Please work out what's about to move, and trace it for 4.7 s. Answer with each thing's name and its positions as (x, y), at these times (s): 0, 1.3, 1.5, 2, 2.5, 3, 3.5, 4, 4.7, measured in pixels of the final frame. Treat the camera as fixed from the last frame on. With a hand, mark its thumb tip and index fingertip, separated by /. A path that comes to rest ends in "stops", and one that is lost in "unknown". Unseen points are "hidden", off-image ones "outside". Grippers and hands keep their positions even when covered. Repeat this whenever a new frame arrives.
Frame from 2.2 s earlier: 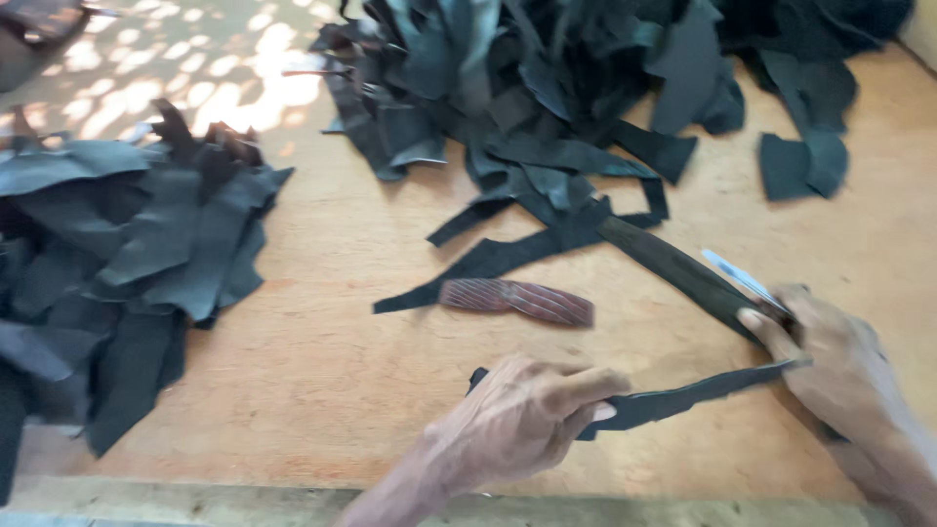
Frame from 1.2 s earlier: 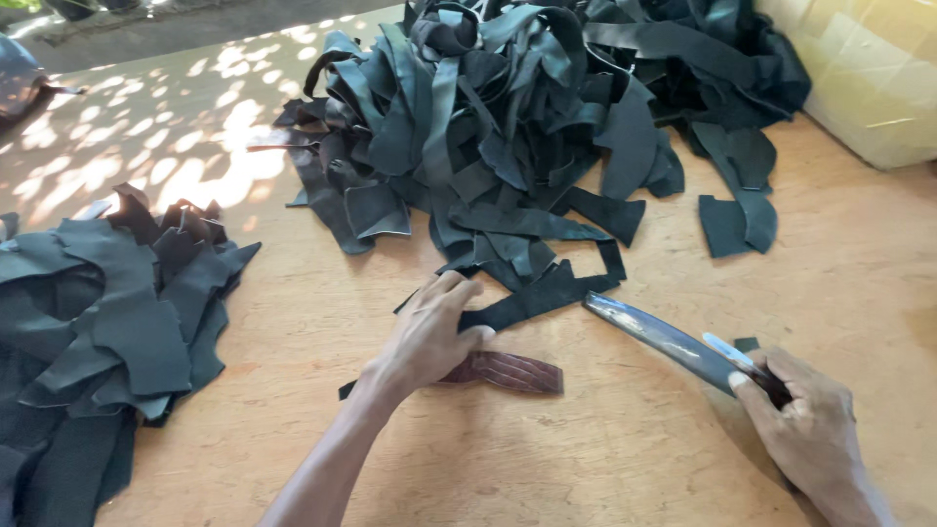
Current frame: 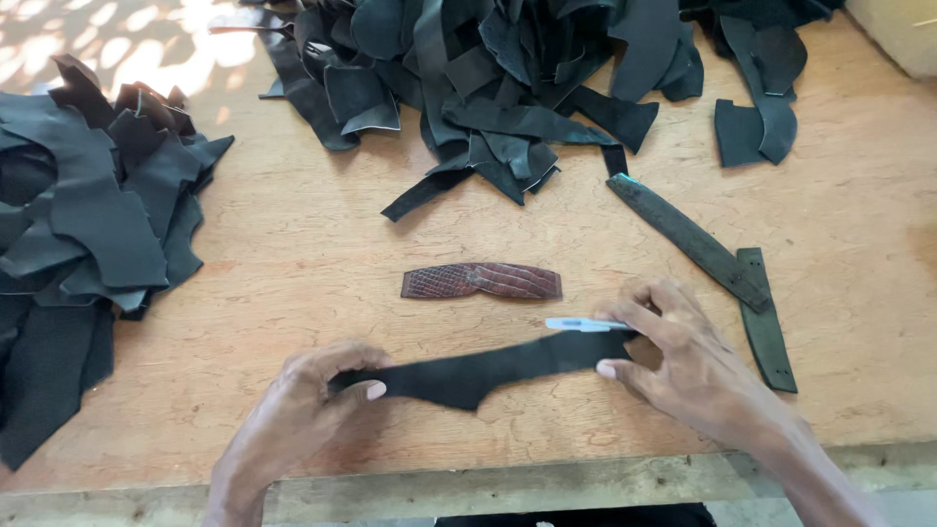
pen with pale blue cap: (589, 325) (631, 386) (621, 371) (665, 350) (667, 361) (661, 356) (656, 356) (662, 351) (652, 349)
short dark curved template: (764, 322) (572, 372) (576, 382) stops
long jagged black leather strip: (476, 375) (491, 379) (491, 379) (506, 393) (497, 387) (500, 381) (500, 378) (490, 380) (501, 371)
left hand: (387, 392)/(386, 364) (567, 383)/(556, 325) (543, 387)/(536, 358) (499, 411)/(494, 380) (498, 408)/(489, 382) (497, 409)/(488, 383) (499, 407)/(492, 383) (500, 404)/(497, 383) (503, 411)/(498, 388)
right hand: (592, 373)/(595, 311) (644, 399)/(626, 375) (629, 394)/(621, 389) (661, 370)/(664, 363) (654, 384)/(671, 367) (651, 382)/(656, 363) (644, 386)/(664, 363) (649, 384)/(664, 366) (650, 383)/(653, 353)

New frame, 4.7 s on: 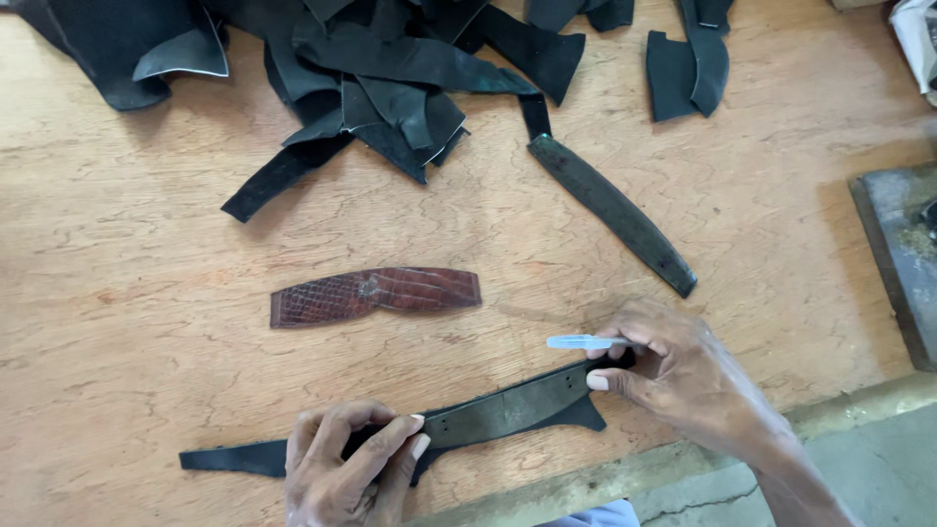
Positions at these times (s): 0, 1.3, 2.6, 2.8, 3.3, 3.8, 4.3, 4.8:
pen with pale blue cap: (590, 343) (594, 330) (419, 417) (441, 379) (426, 429) (457, 391) (579, 361) (678, 360)
short dark curved template: (507, 408) (514, 408) (460, 408) (463, 402) (465, 403) (467, 405) (507, 409) (503, 409)
long jagged black leather strip: (417, 446) (420, 452) (390, 480) (387, 485) (384, 482) (388, 491) (398, 502) (403, 493)
left hand: (422, 441)/(414, 418) (441, 461)/(469, 421) (600, 503)/(551, 417) (601, 505)/(547, 417) (587, 499)/(551, 417) (592, 494)/(542, 410) (591, 502)/(557, 404) (588, 500)/(566, 400)
right hand: (589, 384)/(591, 347) (591, 383)/(608, 362) (413, 464)/(404, 445) (410, 441)/(417, 430) (419, 473)/(408, 453) (426, 449)/(422, 420) (535, 418)/(534, 392) (621, 397)/(606, 363)

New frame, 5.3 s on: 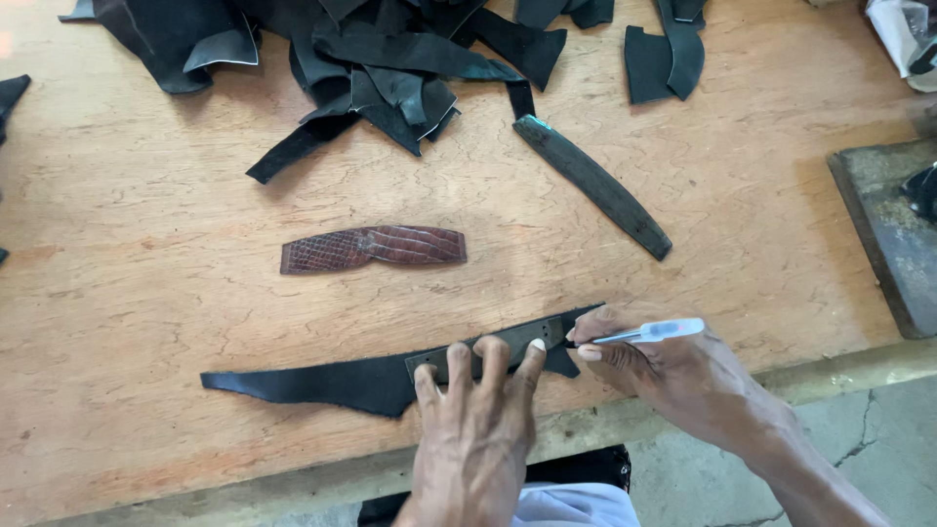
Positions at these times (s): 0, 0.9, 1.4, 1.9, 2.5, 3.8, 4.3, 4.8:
pen with pale blue cap: (637, 335) (510, 439) (621, 404) (670, 360) (499, 419) (560, 353) (547, 282) (568, 264)
short dark curved template: (485, 351) (519, 331) (496, 345) (491, 352) (508, 341) (516, 341) (497, 321) (514, 247)
long jagged black leather strip: (392, 384) (402, 386) (402, 382) (399, 387) (393, 392) (411, 379) (413, 354) (417, 357)
left hand: (517, 419)/(537, 336) (477, 339)/(535, 331) (476, 343)/(525, 340) (438, 346)/(536, 335) (457, 345)/(531, 332) (389, 326)/(408, 307) (274, 405)/(258, 360) (364, 421)/(342, 353)
right hand: (590, 358)/(581, 332) (435, 416)/(426, 393) (560, 387)/(536, 358) (596, 364)/(585, 347) (430, 413)/(422, 391) (584, 359)/(566, 319) (553, 296)/(550, 270) (570, 289)/(568, 255)

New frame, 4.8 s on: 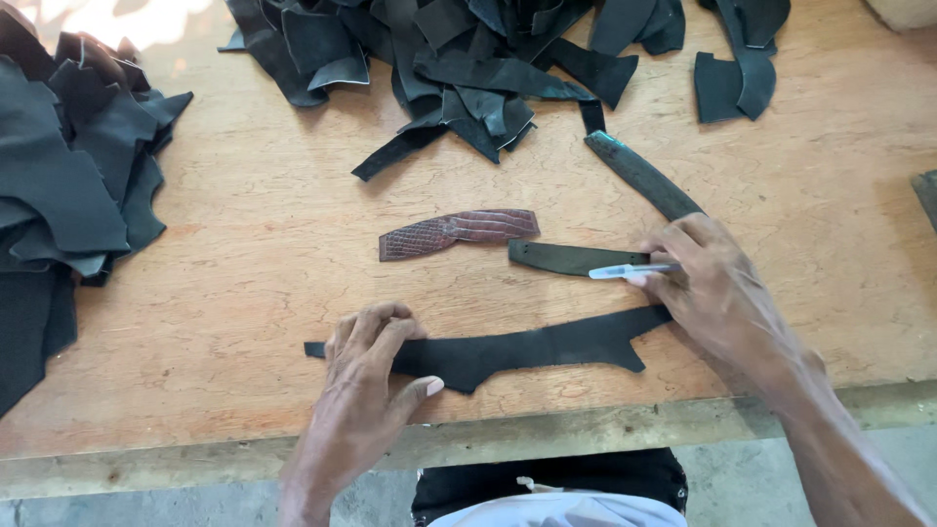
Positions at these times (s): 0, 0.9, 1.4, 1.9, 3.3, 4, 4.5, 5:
pen with pale blue cap: (632, 271) (734, 260) (710, 245) (711, 276) (701, 272) (705, 261) (642, 82) (660, 294)
long jagged black leather strip: (480, 359) (506, 344) (512, 352) (528, 344) (9, 159) stops
tapered black leather strip: (505, 76) (505, 76) (505, 76) (505, 76) (505, 76) (518, 36) outside (501, 289)
left hand: (438, 396)/(422, 335) (450, 376)/(446, 321) (241, 349)/(243, 317) (531, 380)/(512, 306) (421, 46)/(403, 39) outside outside (377, 294)/(370, 279)
right hand: (633, 294)/(633, 263) (705, 305)/(701, 310) (703, 283)/(696, 293) (690, 306)/(702, 305) (699, 271)/(712, 261) (705, 261)/(712, 252) (597, 131)/(591, 123) (644, 304)/(655, 304)

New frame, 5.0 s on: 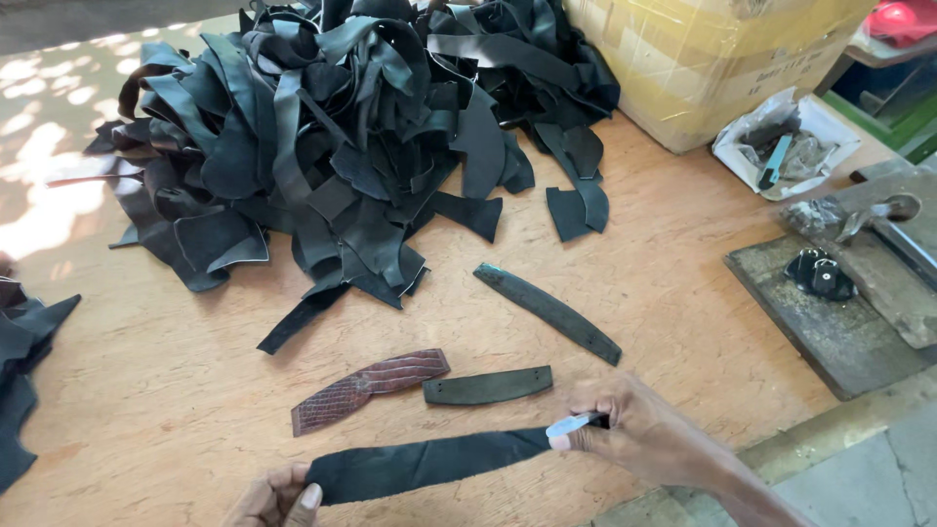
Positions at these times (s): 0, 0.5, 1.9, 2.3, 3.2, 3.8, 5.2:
pen with pale blue cap: (575, 425) (705, 112) (679, 307) (724, 420) (619, 424) (615, 427) outside
tapered black leather strip: (427, 461) (640, 122) (643, 169) stops
wide black leather scrap: hidden hidden (539, 322) (547, 500) (450, 510) (454, 491) (548, 521)
left hand: (310, 481)/(301, 465) (355, 487)/(342, 448) (401, 483)/(368, 430) (439, 523)/(428, 461) outside/(339, 473) (354, 526)/(347, 489) outside
right hand: (563, 439)/(575, 434) (621, 261)/(634, 264) (649, 367)/(644, 360) (681, 486)/(671, 473) (606, 460)/(607, 461) (604, 459)/(617, 463) outside

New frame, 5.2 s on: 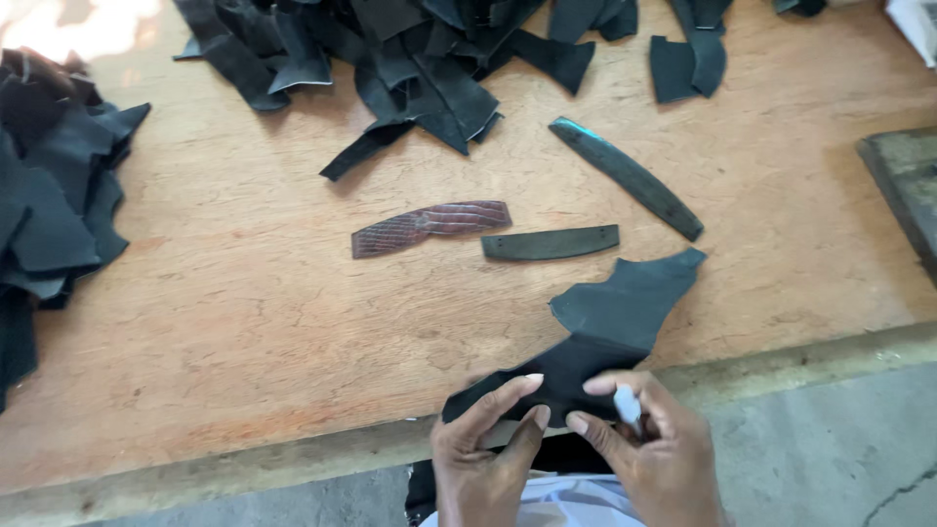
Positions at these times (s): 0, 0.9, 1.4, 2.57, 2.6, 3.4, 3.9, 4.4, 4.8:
pen with pale blue cap: (628, 405) (642, 384) (633, 382) (625, 251) (616, 252) (580, 212) (614, 207) (578, 218) (589, 197)
short dark curved template: (550, 243) (550, 243) (550, 243) (550, 243) (550, 243) (550, 243) (578, 211) (590, 213) (589, 238)
wide black leather scrap: (589, 344) (606, 318) (593, 308) (438, 311) (438, 310) (448, 312) (451, 307) (486, 332) (470, 336)
left hand: (545, 418)/(534, 379) (571, 408)/(568, 361) (568, 408)/(564, 355) (325, 324)/(305, 281) (323, 323)/(299, 277) (620, 425)/(599, 329) (423, 352)/(405, 311) (397, 353)/(384, 315) (365, 358)/(340, 303)
right hand: (581, 423)/(599, 394) (595, 413)/(603, 362) (594, 398)/(596, 353) (596, 296)/(617, 266) (588, 303)/(612, 275) (567, 245)/(577, 232) (618, 264)/(644, 247) (613, 225)/(577, 207) (616, 238)/(607, 196)

